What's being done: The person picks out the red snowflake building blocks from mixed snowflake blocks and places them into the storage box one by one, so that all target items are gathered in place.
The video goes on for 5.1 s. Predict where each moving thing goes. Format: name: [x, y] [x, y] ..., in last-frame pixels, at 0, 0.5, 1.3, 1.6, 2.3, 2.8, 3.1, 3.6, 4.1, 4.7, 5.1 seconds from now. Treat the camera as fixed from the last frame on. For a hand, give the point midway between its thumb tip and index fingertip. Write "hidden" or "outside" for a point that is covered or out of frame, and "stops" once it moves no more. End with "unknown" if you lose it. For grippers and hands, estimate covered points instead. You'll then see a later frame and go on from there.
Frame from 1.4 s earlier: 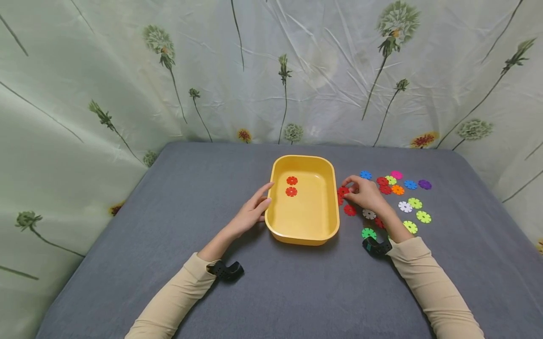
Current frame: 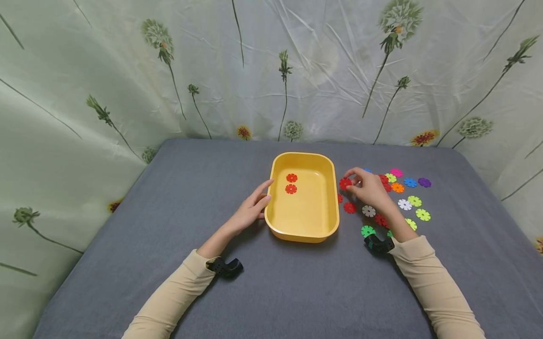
red snowflake block: [345, 184] [345, 179] [338, 175] [332, 175] [318, 179] [311, 183] [306, 186] [298, 192] [295, 199] [292, 201] [290, 203]
right hand: [345, 183] [345, 179] [338, 175] [332, 175] [318, 177] [313, 180] [306, 183] [299, 188] [294, 194] [291, 197] [292, 198]

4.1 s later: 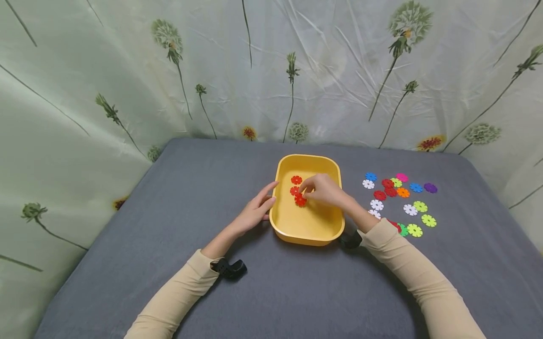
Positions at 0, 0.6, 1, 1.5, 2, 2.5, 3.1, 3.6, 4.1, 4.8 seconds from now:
right hand: [300, 196] [296, 199] [297, 200] [298, 207] [295, 206] [296, 205] [309, 190] [323, 184] [338, 177] [345, 189]

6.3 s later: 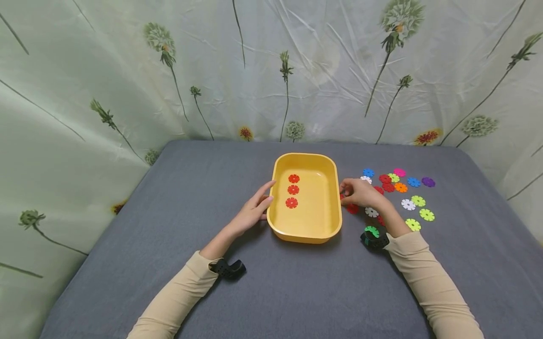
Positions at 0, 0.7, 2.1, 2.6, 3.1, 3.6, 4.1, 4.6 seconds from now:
red snowflake block: [343, 198] [342, 196] [344, 187] [347, 180] [344, 177] [337, 177] [329, 181] [320, 186]
right hand: [339, 199] [338, 196] [345, 186] [346, 179] [345, 176] [338, 175] [328, 179] [318, 184]

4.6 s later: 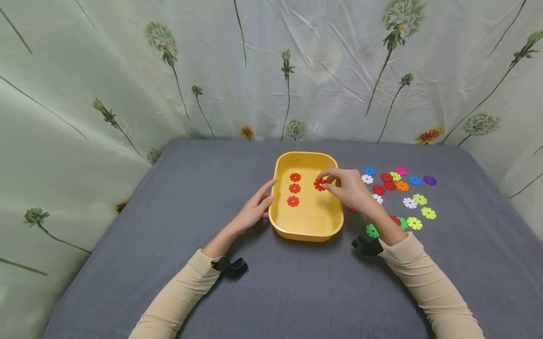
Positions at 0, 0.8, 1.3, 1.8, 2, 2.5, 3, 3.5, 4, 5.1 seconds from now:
red snowflake block: [321, 185] [308, 193] [302, 201] [298, 209] [296, 212] [295, 214] stops
right hand: [319, 183] [304, 192] [300, 200] [295, 208] [294, 210] [292, 213] [294, 213] [294, 218] [292, 218] [308, 194]

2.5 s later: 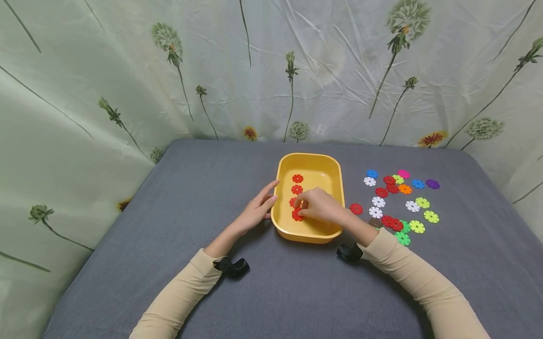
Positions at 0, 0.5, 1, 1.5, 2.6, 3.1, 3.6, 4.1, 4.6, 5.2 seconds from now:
right hand: [295, 214] [297, 214] [296, 220] [294, 219] [311, 196] [327, 188] [343, 183] [353, 189] [354, 193] [356, 206]

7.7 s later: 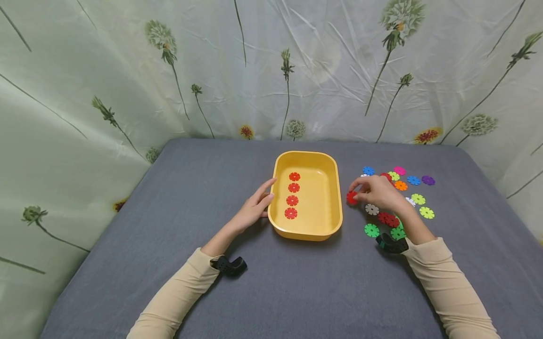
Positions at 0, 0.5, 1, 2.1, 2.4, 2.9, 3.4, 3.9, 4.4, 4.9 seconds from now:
red snowflake block: [352, 198] [354, 196] [354, 193] [346, 192] [341, 192] [330, 196] [321, 199] [310, 206] [304, 213] [298, 221]
right hand: [352, 197] [353, 195] [353, 192] [345, 193] [340, 192] [329, 195] [318, 198] [307, 206] [300, 213] [293, 220]

